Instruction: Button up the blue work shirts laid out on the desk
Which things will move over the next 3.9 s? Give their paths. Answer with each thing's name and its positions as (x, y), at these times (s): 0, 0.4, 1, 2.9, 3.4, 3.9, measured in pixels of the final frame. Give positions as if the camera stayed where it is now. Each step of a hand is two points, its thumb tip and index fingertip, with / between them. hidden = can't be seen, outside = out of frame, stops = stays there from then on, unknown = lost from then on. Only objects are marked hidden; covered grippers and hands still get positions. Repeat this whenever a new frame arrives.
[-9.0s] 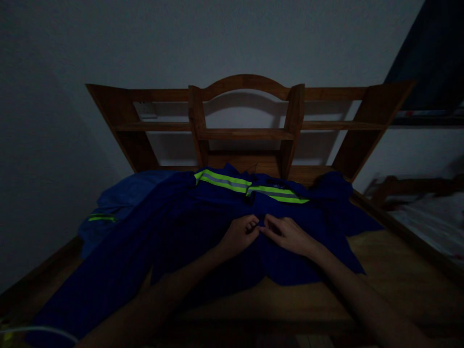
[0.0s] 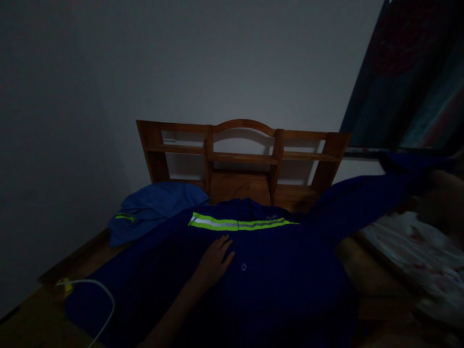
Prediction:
dark blue work shirt with reflective stripes: hidden (243, 270) (235, 274) (246, 271) stops
left hand: (233, 254)/(235, 241) (234, 254)/(236, 241) (175, 241)/(182, 243) (194, 217)/(193, 218) (193, 221)/(190, 221) (191, 222)/(186, 226)

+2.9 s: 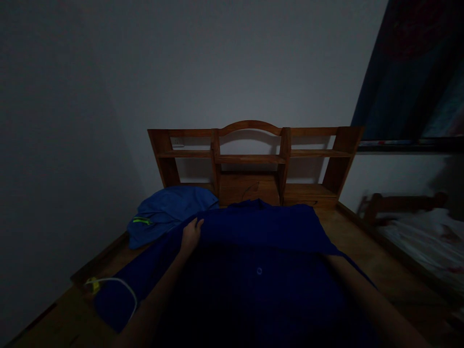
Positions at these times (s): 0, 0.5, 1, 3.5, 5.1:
dark blue work shirt with reflective stripes: (257, 273) (258, 272) (257, 270) (232, 283) (256, 271)
left hand: (205, 220)/(204, 220) (204, 223)/(201, 223) (202, 224)/(197, 228) (174, 180)/(192, 188) unknown

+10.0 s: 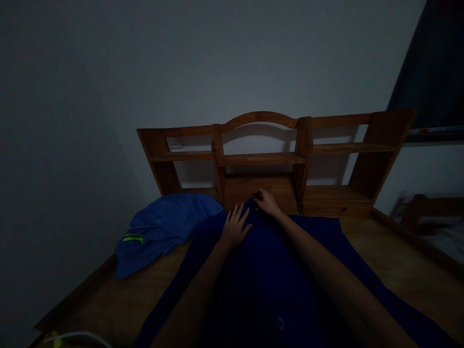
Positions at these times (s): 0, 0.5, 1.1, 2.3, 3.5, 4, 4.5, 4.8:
left hand: (250, 225)/(249, 208) (249, 221)/(247, 215) (252, 227)/(251, 212) (252, 227)/(252, 214) (251, 223)/(243, 211) (244, 220)/(232, 212) stops
right hand: (258, 197)/(256, 195) (277, 220)/(273, 218) (279, 223)/(276, 214) (279, 222)/(277, 208) (275, 225)/(276, 212) unknown

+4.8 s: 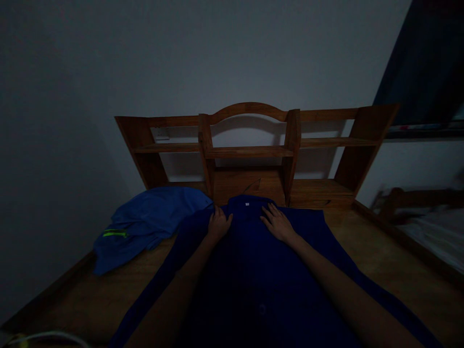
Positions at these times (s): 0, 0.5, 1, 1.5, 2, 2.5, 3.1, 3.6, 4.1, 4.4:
left hand: (232, 215)/(222, 209) (210, 208)/(197, 203) (211, 205)/(205, 204) (204, 207)/(204, 207) (203, 204)/(204, 206) stops

